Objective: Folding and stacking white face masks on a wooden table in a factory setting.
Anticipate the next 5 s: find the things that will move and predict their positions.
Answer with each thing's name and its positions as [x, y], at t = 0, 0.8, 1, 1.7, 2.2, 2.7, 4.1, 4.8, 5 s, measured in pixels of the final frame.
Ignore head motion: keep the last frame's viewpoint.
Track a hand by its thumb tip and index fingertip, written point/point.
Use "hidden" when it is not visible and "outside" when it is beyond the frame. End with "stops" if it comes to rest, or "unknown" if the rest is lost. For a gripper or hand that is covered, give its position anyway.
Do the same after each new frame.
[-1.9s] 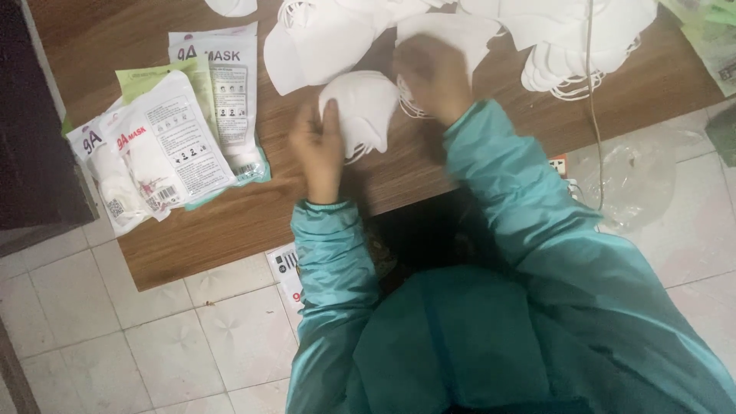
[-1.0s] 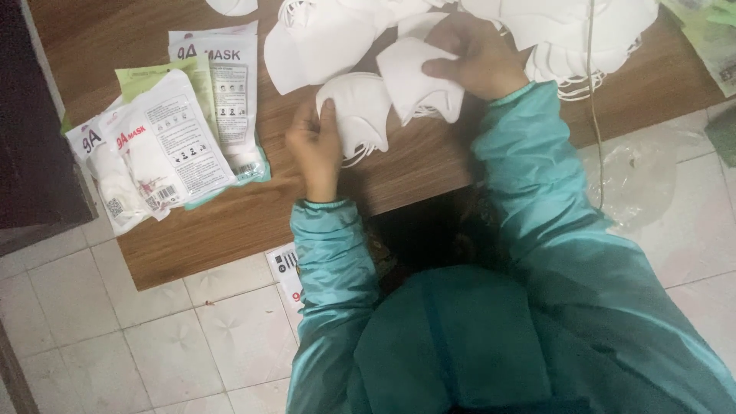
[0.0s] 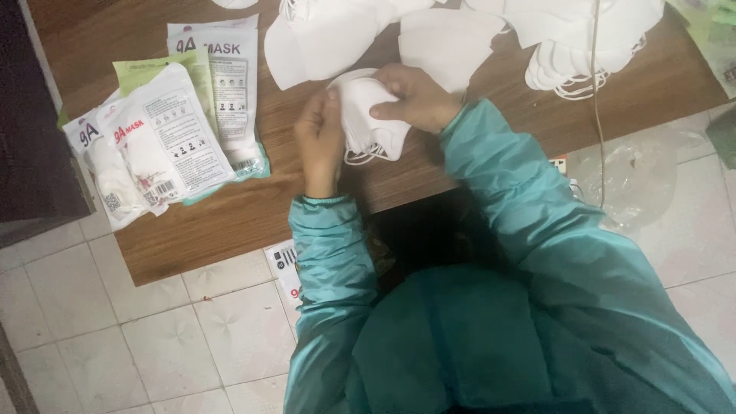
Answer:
white folded face mask: [449, 44] [429, 52] [429, 52] [429, 51] [430, 50] [421, 62] [380, 117] hidden hidden
white folded face mask: hidden hidden hidden hidden hidden hidden [449, 43] [427, 55] [427, 51]
left hand: [334, 93]/[344, 87] [332, 98]/[330, 89] [334, 98]/[332, 96] [335, 99]/[334, 104] [335, 99]/[336, 99] [333, 99]/[330, 96] [335, 97]/[342, 86] [328, 102]/[321, 82] [320, 108]/[316, 92]
right hand: [371, 112]/[368, 86] [433, 61]/[446, 31] [435, 61]/[449, 31] [449, 51]/[453, 30] [450, 51]/[449, 46] [435, 44]/[440, 39] [381, 96]/[375, 88] [430, 56]/[450, 32] [435, 53]/[443, 23]

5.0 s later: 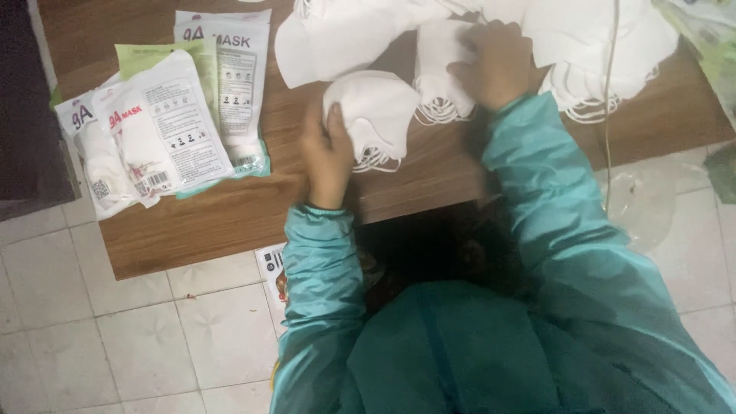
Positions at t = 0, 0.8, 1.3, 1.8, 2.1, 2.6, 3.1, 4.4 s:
stack of white face masks: [374, 115] [364, 128] [396, 146] [403, 159] [404, 163] [401, 157] stops
white folded face mask: [444, 62] [416, 118] [403, 142] [406, 157] [408, 162] [403, 155] [400, 159] hidden
white folded face mask: hidden [458, 35] [458, 35] [458, 35] [458, 35] [458, 35] [458, 35] [442, 51]
left hand: [334, 109]/[330, 93] [338, 107]/[328, 92] [356, 124]/[365, 122] [374, 136]/[373, 130] [375, 144]/[377, 145] [370, 139]/[372, 136] [370, 141]/[371, 138] [367, 145]/[370, 145]
right hand: [452, 64]/[462, 35] [428, 79]/[431, 66] [410, 105]/[414, 106] [406, 125]/[406, 122] [412, 132]/[413, 121] [412, 121]/[414, 119] [413, 126]/[412, 120] [463, 77]/[458, 72]

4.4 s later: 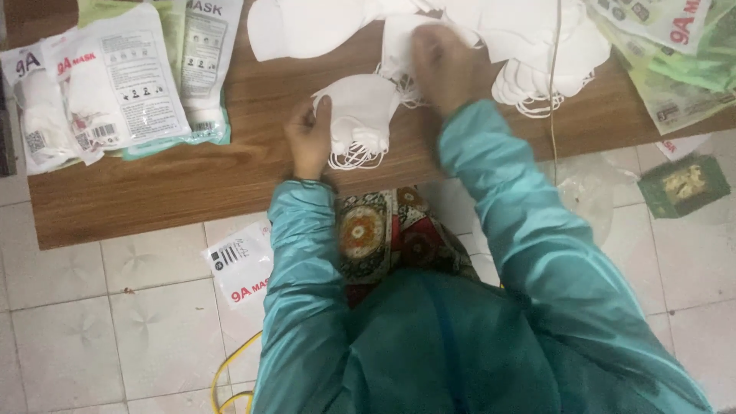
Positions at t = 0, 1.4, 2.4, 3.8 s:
white folded face mask: [408, 48] [411, 93] [374, 110] hidden
white folded face mask: hidden hidden [420, 57] [424, 80]
left hand: [325, 100]/[329, 101] [328, 106]/[336, 96] [330, 105]/[336, 101] [325, 93]/[333, 82]
right hand: [419, 38]/[415, 36] [422, 91]/[433, 68] [432, 68]/[452, 38] [416, 106]/[413, 50]

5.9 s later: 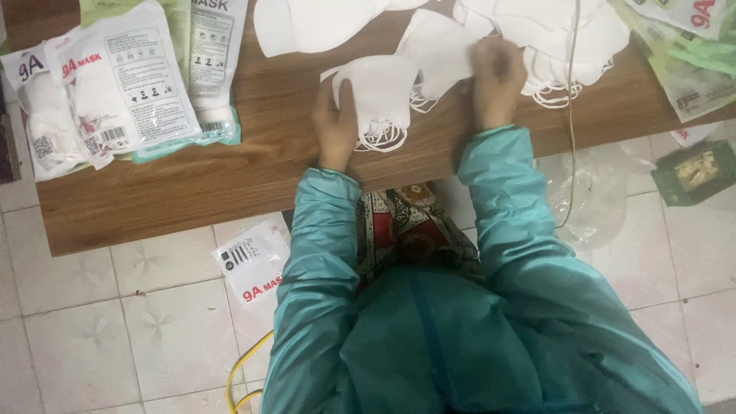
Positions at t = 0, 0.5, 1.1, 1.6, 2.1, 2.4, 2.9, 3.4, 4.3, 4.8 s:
stack of white face masks: [378, 98] [379, 99] [375, 105] [375, 104] [373, 103] [367, 105] [376, 104] [322, 100] [345, 93] [365, 98]
white folded face mask: [439, 52] [466, 49] [384, 97] [379, 98] [375, 95] [412, 66] [379, 97] hidden hidden hidden
white folded face mask: hidden hidden hidden hidden hidden hidden hidden hidden [418, 56] [447, 46]
left hand: [343, 83]/[347, 72] [344, 84]/[345, 72] [340, 83]/[350, 73] [332, 83]/[348, 92] [336, 83]/[351, 79] [334, 84]/[349, 78] [348, 88]/[350, 77] [300, 87]/[315, 69] [312, 83]/[323, 70] [329, 82]/[336, 71]
right hand: [476, 48]/[484, 44] [495, 51]/[507, 42] [416, 76]/[416, 66] [410, 76]/[407, 68] [404, 74]/[400, 67] [456, 48]/[454, 45] [409, 65]/[405, 64] [370, 101]/[398, 44] [442, 47]/[455, 17] [483, 33]/[485, 18]

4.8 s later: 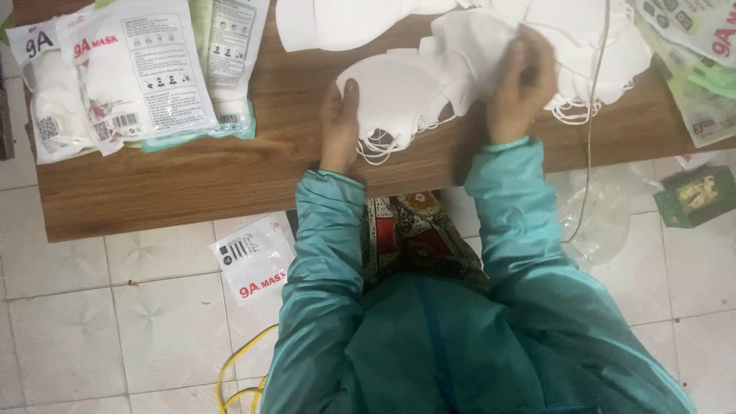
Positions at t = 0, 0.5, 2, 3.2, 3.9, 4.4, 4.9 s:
stack of white face masks: [385, 101] [387, 106] [386, 100] [343, 89] [366, 92] [395, 100] [392, 113]
white folded face mask: [476, 55] [404, 97] [445, 72] hidden hidden hidden hidden
white folded face mask: hidden hidden hidden hidden [459, 66] [469, 55] [430, 93]
left hand: [351, 82]/[357, 71] [352, 81]/[365, 72] [359, 85]/[353, 71] [323, 86]/[341, 71] [340, 87]/[340, 71] [368, 91]/[354, 67] [368, 87]/[380, 85]
right hand: [515, 45]/[518, 29] [441, 74]/[440, 58] [455, 78]/[457, 55] [407, 107]/[431, 43] [469, 67]/[471, 33] [489, 54]/[505, 33] [437, 89]/[446, 73]

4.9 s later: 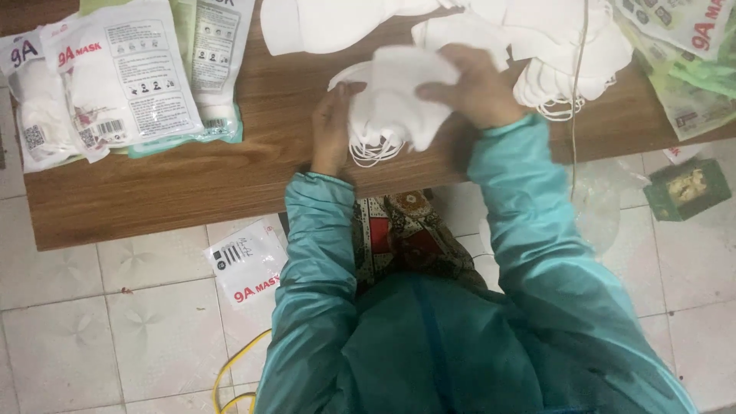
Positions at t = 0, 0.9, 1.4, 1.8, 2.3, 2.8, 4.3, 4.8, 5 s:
white folded face mask: [412, 92] [381, 99] hidden hidden hidden hidden hidden hidden hidden
white folded face mask: hidden [451, 54] [451, 53] [451, 52] [452, 51] [479, 38] [379, 99] hidden hidden
white folded face mask: hidden hidden hidden hidden hidden hidden [445, 54] [455, 49] [406, 84]
right hand: [419, 87]/[426, 72] [458, 65]/[479, 38] [456, 66]/[481, 36] [457, 66]/[485, 29] [465, 64]/[482, 39] [511, 23]/[513, 22] [447, 70]/[477, 32] [493, 30]/[496, 27] [435, 61]/[438, 54]

